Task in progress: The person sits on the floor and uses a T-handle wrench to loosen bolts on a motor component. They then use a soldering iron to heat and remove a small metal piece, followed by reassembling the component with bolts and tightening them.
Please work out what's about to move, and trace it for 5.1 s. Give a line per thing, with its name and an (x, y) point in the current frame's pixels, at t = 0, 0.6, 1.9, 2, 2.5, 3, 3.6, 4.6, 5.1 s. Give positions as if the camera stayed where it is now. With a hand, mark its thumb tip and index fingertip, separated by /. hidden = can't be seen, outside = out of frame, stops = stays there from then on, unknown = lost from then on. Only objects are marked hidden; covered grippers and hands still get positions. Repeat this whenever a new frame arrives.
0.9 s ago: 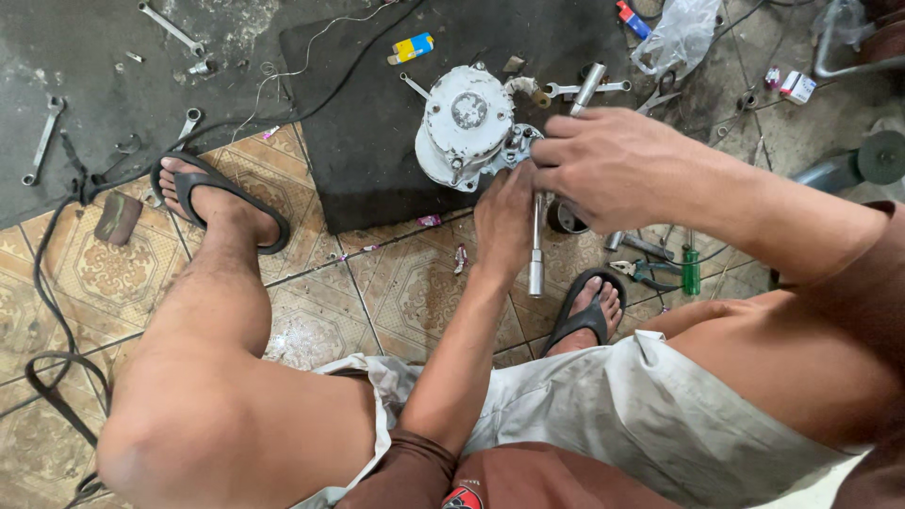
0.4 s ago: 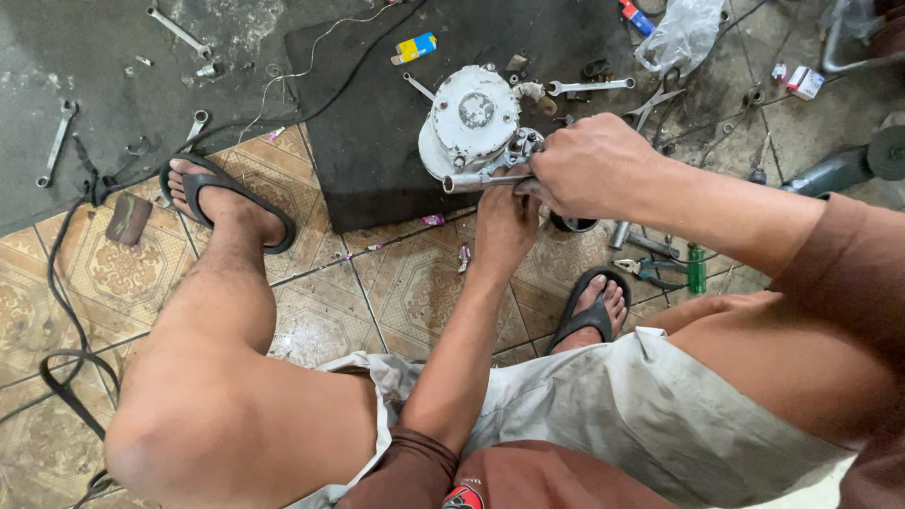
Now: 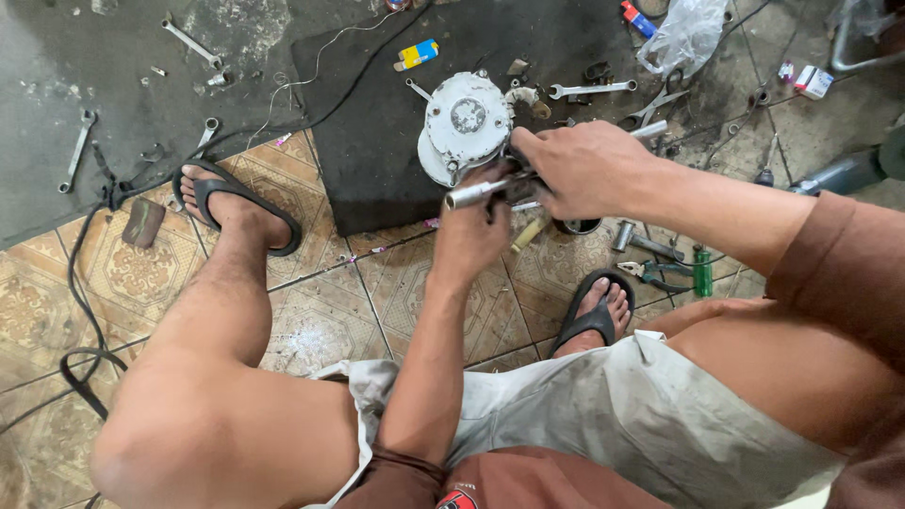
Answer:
chrome T-handle socket wrench: (552, 167) (559, 165) (541, 178) (540, 177) (550, 176) (548, 184) (532, 173) (534, 182) (635, 88)
white metal motor component: (468, 130) (468, 130) (457, 141) (455, 141) (460, 144) (473, 146) (467, 138) (470, 147) (497, 133)
left hand: (495, 202)/(499, 169) (475, 199)/(520, 96) (444, 186)/(510, 97) (449, 183)/(509, 96) (455, 186)/(509, 99) (452, 183)/(514, 98) (436, 185)/(510, 104) (440, 190)/(505, 114) (512, 175)/(484, 54)
right hand: (543, 195)/(542, 154) (561, 193)/(552, 187) (500, 188)/(509, 181) (496, 190)/(513, 182) (515, 191)/(525, 182) (540, 196)/(541, 192) (502, 184)/(510, 179) (501, 187)/(506, 182) (635, 115)/(617, 92)

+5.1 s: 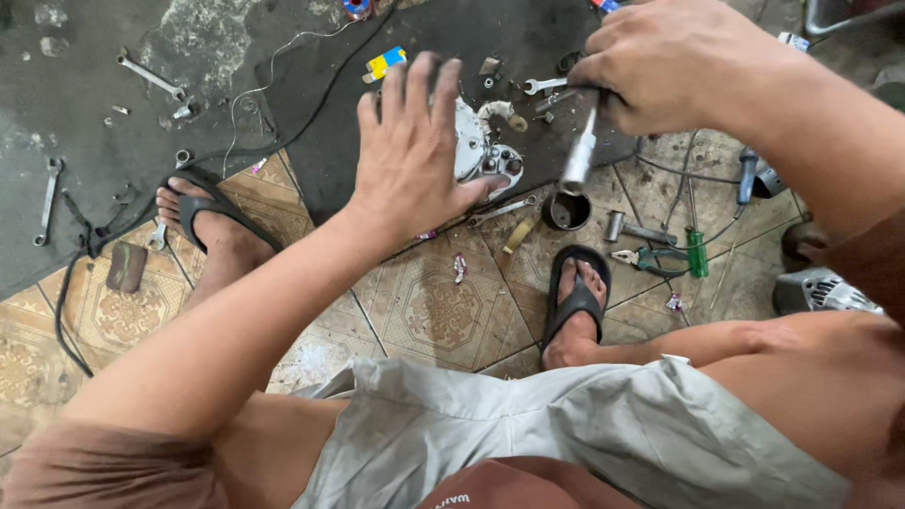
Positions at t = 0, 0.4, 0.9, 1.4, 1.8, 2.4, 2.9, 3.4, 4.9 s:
chrome T-handle socket wrench: (608, 82) (586, 105) (546, 167) (542, 172) (548, 182) (530, 184) (556, 196) (547, 183) (542, 206)
white metal motor component: (471, 144) (459, 154) (450, 160) stops
left hand: (491, 184)/(447, 65) (440, 198)/(471, 88) (462, 205)/(467, 124) (519, 256)/(494, 222) (553, 251)/(501, 203) (530, 213)/(521, 172) (531, 205)/(524, 183) (527, 202)/(517, 174) (535, 205)/(514, 169)
right hand: (611, 111)/(590, 88) (603, 124)/(571, 114) (564, 195)/(532, 185) (563, 191)/(542, 188) (544, 201)/(550, 187) (540, 232)/(543, 225) (606, 193)/(601, 180) (588, 189)/(577, 170) (563, 284)/(497, 283)

